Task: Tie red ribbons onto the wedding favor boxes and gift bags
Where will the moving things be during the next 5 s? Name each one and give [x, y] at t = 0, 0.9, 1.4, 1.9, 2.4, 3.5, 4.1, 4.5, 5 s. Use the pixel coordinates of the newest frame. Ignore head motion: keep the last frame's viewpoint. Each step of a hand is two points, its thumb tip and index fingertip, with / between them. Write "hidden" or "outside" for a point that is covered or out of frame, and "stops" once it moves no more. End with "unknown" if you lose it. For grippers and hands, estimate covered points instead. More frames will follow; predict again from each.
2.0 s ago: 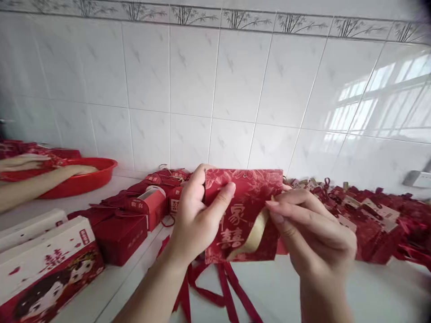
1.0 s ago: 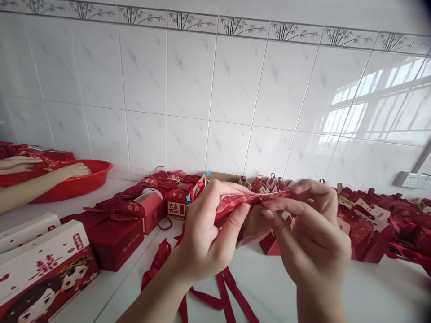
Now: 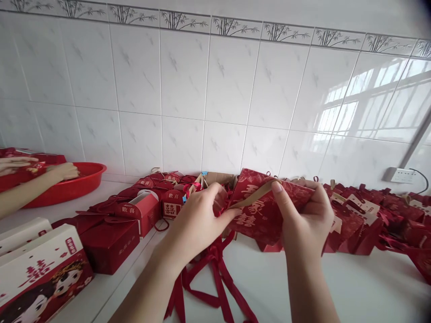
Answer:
red patterned gift bag: [266, 208] [252, 236] [259, 233] [260, 232] [260, 232] [266, 222] [264, 225] [262, 221] [270, 219]
gold handle strap: [255, 196] [210, 260] [214, 229] [213, 227] [216, 234] [235, 248] [235, 241] [234, 220] [266, 180]
left hand: [238, 210]/[230, 203] [213, 211]/[233, 205] [238, 216]/[258, 213] [241, 219]/[258, 220] [241, 219]/[261, 223] [240, 238]/[252, 227] [236, 230]/[252, 224] [252, 222]/[254, 207] [232, 199]/[216, 156]
right hand: [274, 186]/[290, 190] [240, 243]/[255, 231] [247, 236]/[262, 225] [248, 238]/[263, 225] [247, 237]/[264, 225] [255, 229]/[272, 230] [256, 222]/[268, 225] [253, 215]/[268, 217] [274, 192]/[288, 198]

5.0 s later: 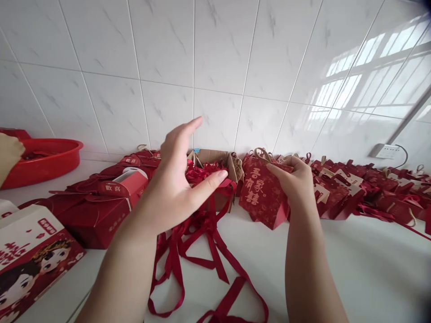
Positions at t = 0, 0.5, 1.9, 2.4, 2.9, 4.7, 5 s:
red patterned gift bag: [263, 193] [268, 179] hidden hidden hidden hidden hidden
cardboard box of ribbons: [212, 178] [212, 178] [205, 172] [209, 191] stops
dark red handle strap: hidden hidden hidden [206, 150] [236, 173] [235, 211] [226, 207]
left hand: [224, 172]/[205, 120] [211, 163]/[192, 126] [208, 202]/[202, 204] [212, 160]/[208, 151] [220, 193]/[213, 202] [239, 196]/[240, 205] [226, 192]/[234, 191]
right hand: [268, 166]/[283, 172] [261, 166]/[268, 165] [225, 217]/[218, 221] [226, 163]/[211, 173] [244, 158]/[244, 159] [238, 215]/[247, 210] [229, 216]/[239, 209]

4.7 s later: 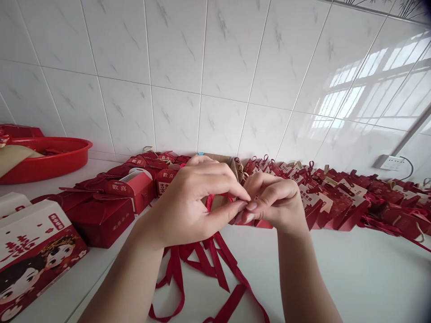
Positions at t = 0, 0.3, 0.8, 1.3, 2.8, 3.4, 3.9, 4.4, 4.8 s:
cartoon couple favor box: [37, 256] [37, 256] outside hidden outside outside outside outside outside
dark red handle strap: [241, 214] [233, 210] hidden hidden outside outside outside outside outside
left hand: [245, 199]/[247, 208] [233, 195]/[241, 194] outside unknown
right hand: [244, 218]/[254, 214] [236, 219]/[247, 211] unknown

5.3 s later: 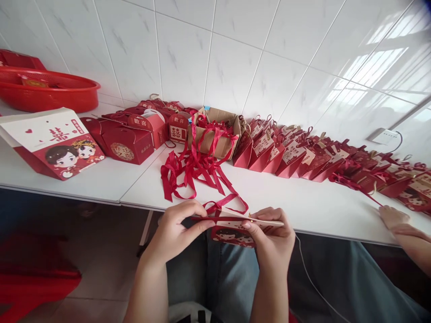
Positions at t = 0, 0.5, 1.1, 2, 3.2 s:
cartoon couple favor box: [239, 229] [232, 242] [235, 241] [235, 239] [239, 235]
dark red handle strap: [219, 219] [207, 248] [213, 240] [218, 254] [224, 252]
left hand: [210, 220]/[205, 223] [203, 233]/[213, 232] [218, 233]/[224, 225] [227, 254]/[232, 245] [230, 252]/[227, 224]
right hand: [242, 222]/[260, 224] [221, 266]/[245, 256] [222, 254]/[242, 246] [226, 254]/[249, 251] [228, 254]/[257, 257]

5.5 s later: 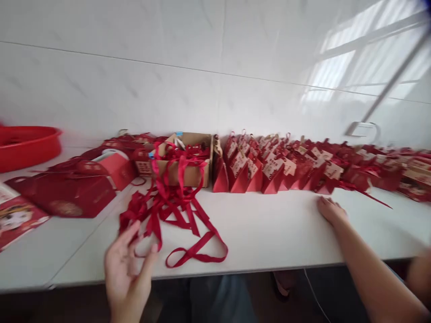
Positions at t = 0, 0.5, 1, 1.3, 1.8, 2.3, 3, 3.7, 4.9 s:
cardboard box of ribbons: [183, 161] [183, 161] [183, 161] [183, 161] [183, 161] [178, 166] [176, 153] [177, 156] [170, 169]
cartoon couple favor box: [17, 214] [47, 239] [80, 267] [172, 254] [167, 278] [149, 302] [157, 239] [160, 249] outside

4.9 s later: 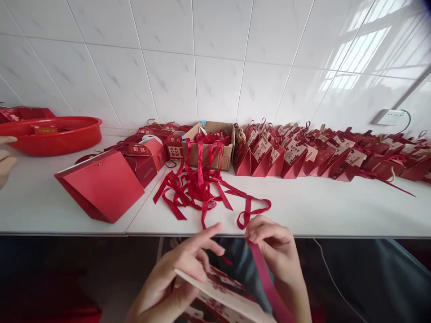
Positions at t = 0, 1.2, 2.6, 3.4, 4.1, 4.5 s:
cartoon couple favor box: [222, 298] [224, 242] [237, 249] [232, 266] [235, 261] [237, 259]
dark red handle strap: [267, 280] [277, 287] [206, 279] [214, 256] [208, 258] [213, 260]
left hand: [195, 285]/[204, 296] [208, 232]/[213, 222] [224, 273]/[221, 256] [201, 243]/[207, 243] [219, 241]/[213, 245] [222, 245]/[216, 247]
right hand: [250, 242]/[250, 244] [272, 244]/[273, 246] [236, 242]/[244, 244] [234, 272]/[243, 266] [228, 268]/[233, 265] [229, 264]/[235, 263]

